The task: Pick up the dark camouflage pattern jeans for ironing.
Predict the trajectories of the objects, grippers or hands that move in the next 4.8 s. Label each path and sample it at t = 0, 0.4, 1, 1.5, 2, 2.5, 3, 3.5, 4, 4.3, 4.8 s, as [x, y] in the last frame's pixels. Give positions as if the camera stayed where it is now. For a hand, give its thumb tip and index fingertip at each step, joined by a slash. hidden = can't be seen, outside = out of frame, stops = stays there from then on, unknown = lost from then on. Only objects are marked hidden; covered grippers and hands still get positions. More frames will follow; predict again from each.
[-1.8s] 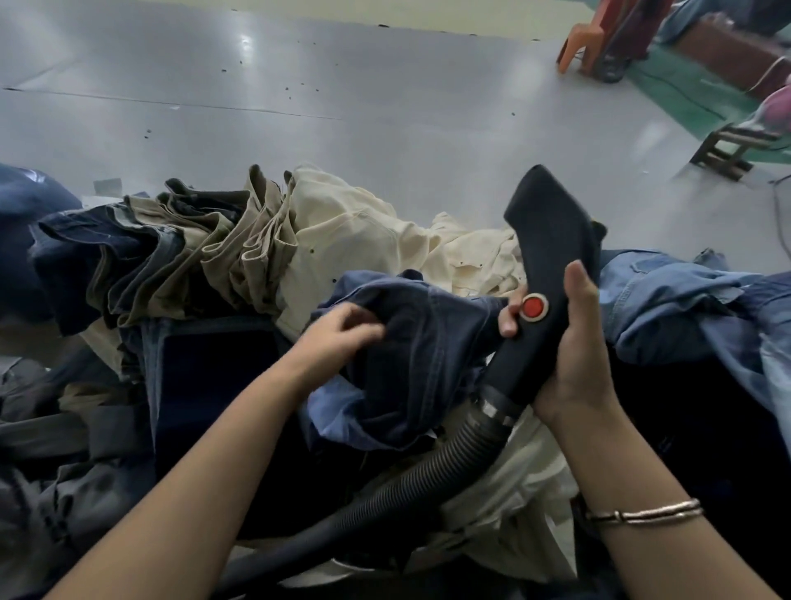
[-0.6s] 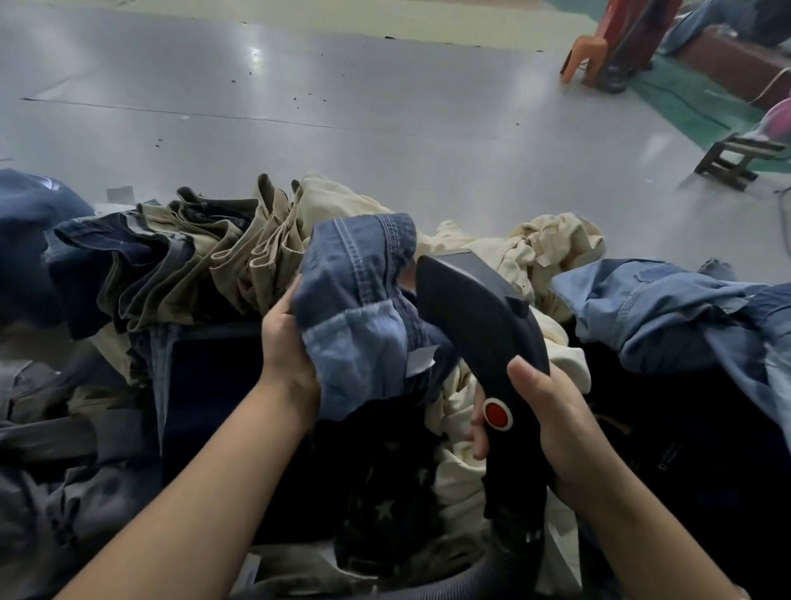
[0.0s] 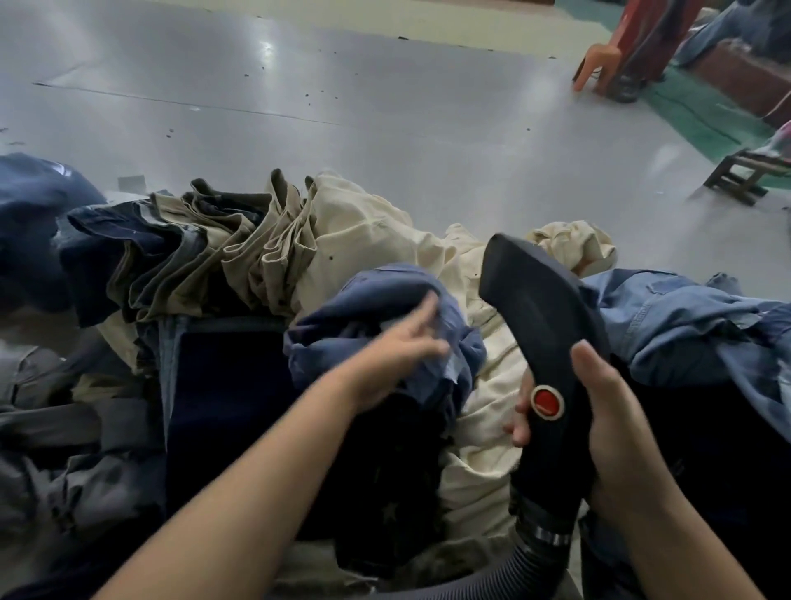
black handheld steamer with hose: [556, 365] [518, 384] [477, 391] [567, 340] [523, 351] [537, 329] [515, 425] [539, 394] [531, 366] [490, 366] [551, 336]
dark blue denim pants: [377, 334] [371, 362] [366, 366] [409, 344] [423, 372] [421, 381] [390, 381] [387, 407] [391, 403] [406, 397] [428, 391]
left hand: [447, 357]/[447, 302] [432, 386]/[436, 359] [329, 380]/[331, 361] [336, 313]/[385, 302] [392, 329]/[433, 345] [386, 319]/[426, 334] [356, 337]/[389, 328] [349, 376]/[374, 364] [343, 375]/[363, 361] [386, 375]/[416, 366] [450, 410]/[449, 371]
right hand: [571, 360]/[518, 405] [499, 355]/[480, 387] [467, 377]/[448, 391] [602, 347]/[514, 368] [528, 341]/[495, 373] [546, 300]/[510, 342] [506, 422]/[493, 439] [541, 395]/[509, 435] [515, 348]/[490, 398] [450, 387]/[455, 358] [508, 347]/[536, 372]

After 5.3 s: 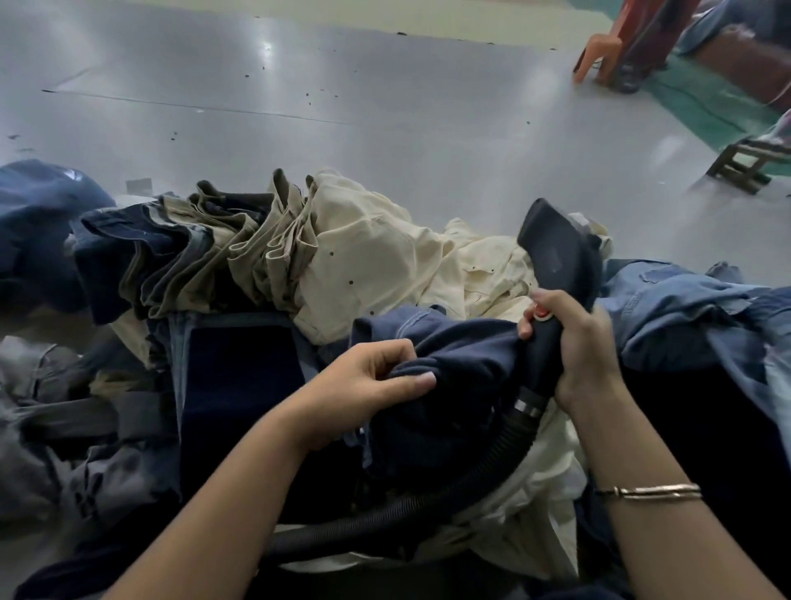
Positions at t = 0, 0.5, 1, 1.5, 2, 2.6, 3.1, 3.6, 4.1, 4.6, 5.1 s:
black handheld steamer with hose: [556, 291] [483, 345] [530, 279] [521, 286] [560, 295] [470, 334] [540, 318] [607, 315] [580, 305] [503, 382] [476, 398]
dark blue denim pants: [439, 377] [406, 379] [407, 323] [398, 366] [417, 360] [394, 369] [409, 361] [425, 382] [421, 377] [371, 370] [381, 369]
left hand: [436, 381]/[408, 389] [378, 306]/[417, 323] [455, 372]/[448, 338] [389, 385]/[387, 397] [432, 350]/[406, 366] [394, 297]/[419, 314] [405, 346]/[367, 315] [298, 254]/[289, 270] [387, 315]/[409, 323] [344, 406]/[326, 409] [397, 376]/[386, 362]
right hand: [527, 291]/[546, 308] [451, 370]/[454, 355] [489, 295]/[507, 318] [492, 306]/[501, 318] [535, 307]/[528, 318] [434, 367]/[435, 351] [502, 346]/[500, 362] [574, 338]/[567, 346] [552, 325]/[548, 330] [474, 413]/[482, 410] [440, 434]/[456, 416]

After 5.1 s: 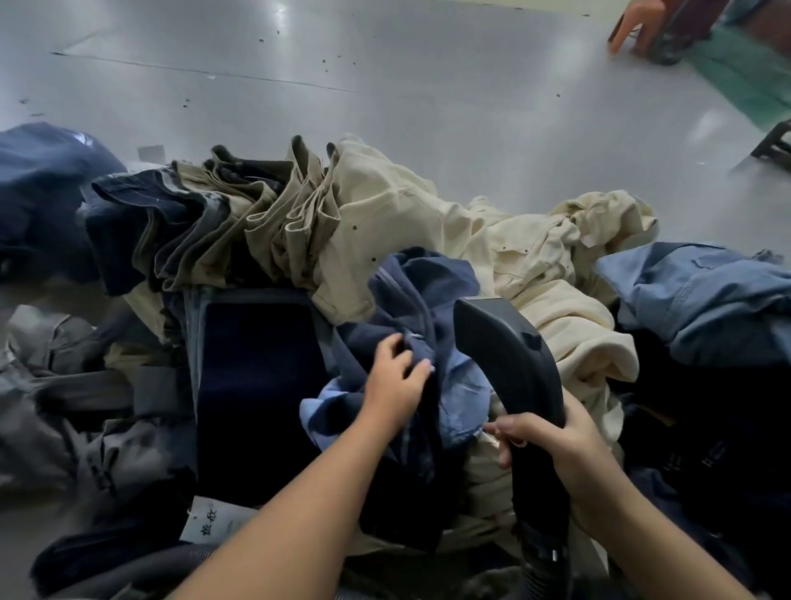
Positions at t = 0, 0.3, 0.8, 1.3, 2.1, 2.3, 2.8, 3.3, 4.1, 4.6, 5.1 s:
black handheld steamer with hose: [525, 390] [525, 394] [540, 383] [504, 431] [526, 405] [557, 361] [576, 400] [583, 353] [593, 372] [629, 374] [567, 430]
dark blue denim pants: [408, 353] [422, 363] [433, 367] [403, 348] [434, 368] [441, 382] [453, 380] [452, 392] [457, 425] [463, 437] [439, 394]
left hand: [426, 361]/[413, 345] [391, 341]/[415, 373] [441, 351]/[434, 353] [380, 283]/[423, 299] [410, 292]/[456, 305] [431, 302]/[479, 315] [465, 354]/[490, 332] [536, 478]/[529, 450] [393, 400]/[375, 418] [416, 350]/[431, 351] [400, 292]/[419, 267]
right hand: [484, 428]/[501, 408] [495, 422]/[503, 407] [497, 417]/[518, 400] [485, 479]/[474, 431] [500, 441]/[505, 420] [524, 382]/[532, 380] [556, 451]/[555, 430] [542, 374]/[555, 374] [570, 390]/[571, 397] [592, 419]/[588, 429] [534, 494]/[537, 466]

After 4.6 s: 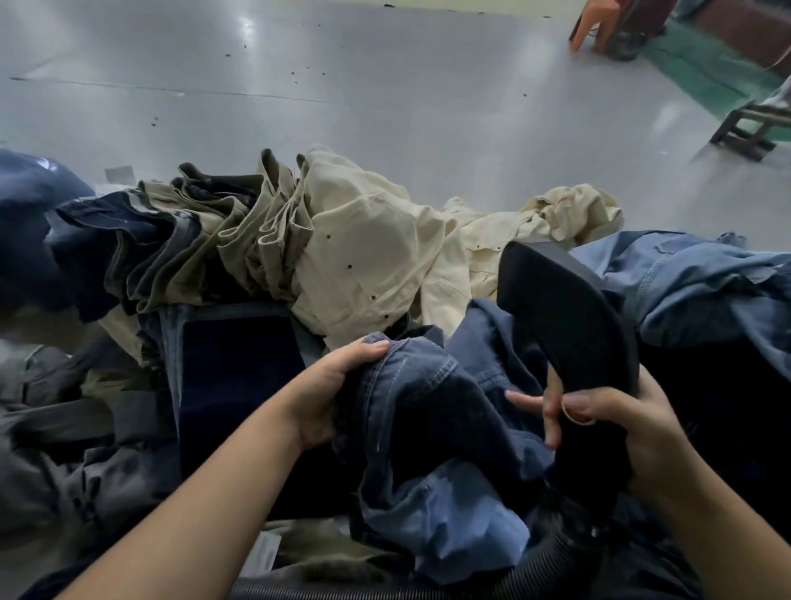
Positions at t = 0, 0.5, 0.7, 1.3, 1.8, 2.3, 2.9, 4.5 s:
black handheld steamer with hose: [587, 359] [529, 416] [510, 424] [537, 394] [576, 377] [589, 375] [500, 409] [558, 356]
dark blue denim pants: [439, 433] [418, 393] [428, 398] [442, 412] [438, 407] [430, 359] [409, 374] hidden
left hand: [388, 352]/[404, 352] [365, 296]/[387, 270] [359, 280]/[409, 281] [320, 273]/[407, 287] [388, 329]/[400, 306] [399, 338]/[429, 350] [389, 321]/[441, 317] unknown
right hand: [556, 404]/[554, 414] [501, 482]/[502, 454] [489, 478]/[482, 444] [507, 429]/[514, 420] [539, 426]/[550, 416] [553, 415]/[560, 410] [476, 456]/[470, 426] [537, 390]/[550, 404]

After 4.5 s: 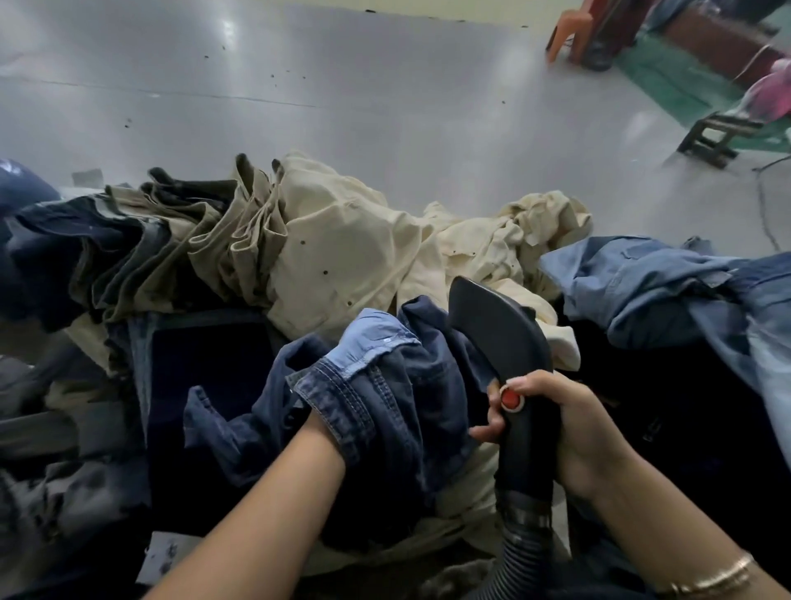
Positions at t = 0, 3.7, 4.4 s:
black handheld steamer with hose: [519, 365] [776, 306] [483, 388]
dark star camouflage jeans: [352, 536] [352, 536] [373, 430]
right hand: [499, 398]/[511, 412] [716, 299]/[720, 295] [454, 395]/[456, 384]

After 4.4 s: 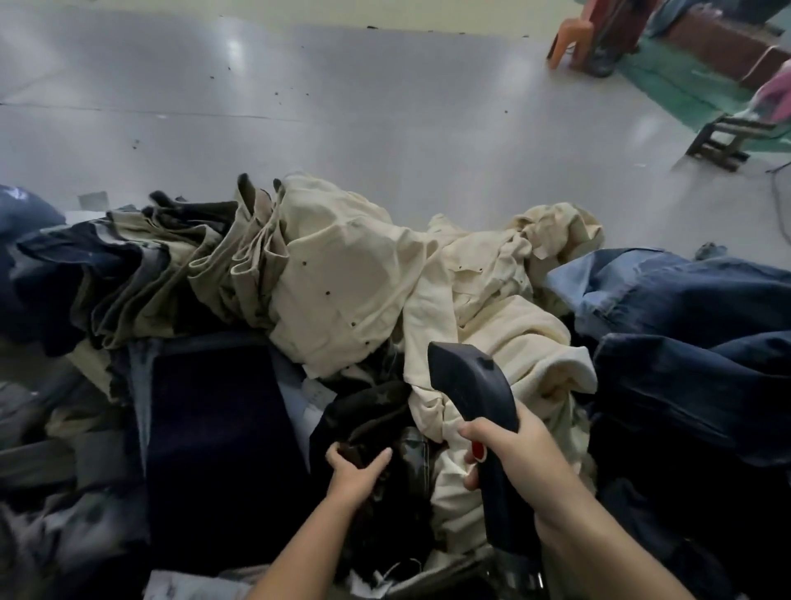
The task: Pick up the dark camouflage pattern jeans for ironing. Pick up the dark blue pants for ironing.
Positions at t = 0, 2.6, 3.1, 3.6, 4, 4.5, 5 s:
black handheld steamer with hose: [492, 421] [559, 321] [466, 382] [484, 363] [498, 355] [442, 348] [504, 329]
dark star camouflage jeans: [377, 464] [174, 294] [238, 346] [255, 340] [251, 323] [257, 344] [247, 337]
left hand: [389, 451]/[339, 446] [313, 216]/[301, 190] [240, 404]/[234, 391] [347, 378]/[344, 371] [223, 280]/[243, 256] [270, 359]/[187, 325] [299, 193]/[298, 209]
right hand: [461, 428]/[463, 416] [480, 372]/[494, 342] [425, 412]/[442, 389] [445, 395]/[454, 364] [454, 401]/[475, 348] [409, 383]/[420, 347] [455, 364]/[479, 335]

